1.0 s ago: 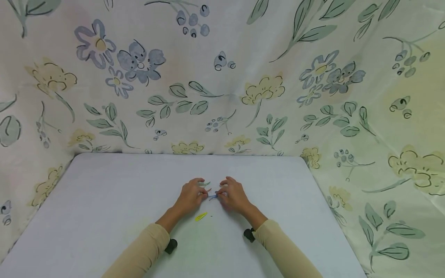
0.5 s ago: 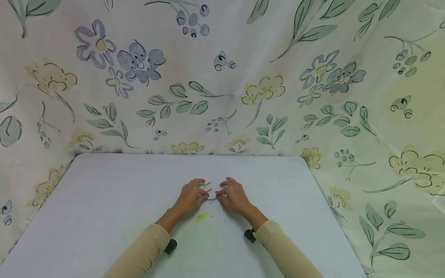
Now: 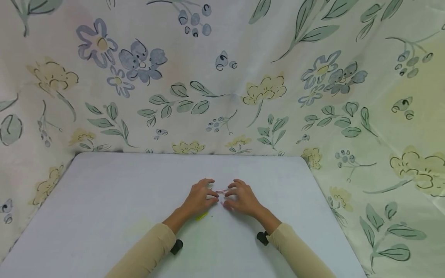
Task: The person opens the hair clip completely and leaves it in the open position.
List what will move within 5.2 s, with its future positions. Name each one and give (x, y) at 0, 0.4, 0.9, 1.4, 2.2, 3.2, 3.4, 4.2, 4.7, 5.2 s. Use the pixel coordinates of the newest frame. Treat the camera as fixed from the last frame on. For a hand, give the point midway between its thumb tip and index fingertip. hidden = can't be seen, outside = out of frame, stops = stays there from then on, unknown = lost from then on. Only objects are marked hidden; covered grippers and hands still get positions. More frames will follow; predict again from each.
pink hair clip: (223, 204) (226, 206) (227, 205) (226, 205) (224, 195) (222, 187) (223, 187) (223, 188) (222, 193) (221, 198)
left hand: (218, 200) (222, 204) (222, 207) (221, 207) (218, 197) (218, 188) (218, 188) (217, 189) (216, 195) (216, 200)
right hand: (224, 201) (228, 207) (229, 207) (229, 208) (228, 199) (226, 188) (226, 188) (226, 189) (227, 194) (226, 199)

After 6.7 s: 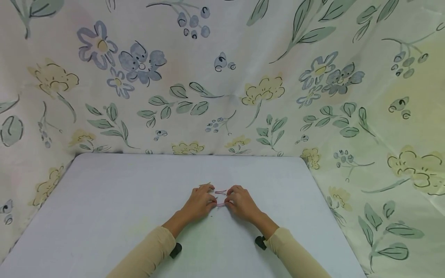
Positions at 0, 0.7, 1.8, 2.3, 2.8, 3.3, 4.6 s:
yellow hair clip: (201, 216) (201, 216) (203, 217) (203, 215) (204, 212) (206, 203) (208, 193)
left hand: (215, 206) (206, 205) (197, 221) (197, 220) (199, 213) (200, 203) (202, 194)
right hand: (225, 204) (217, 205) (207, 216) (207, 216) (209, 213) (212, 203) (213, 194)

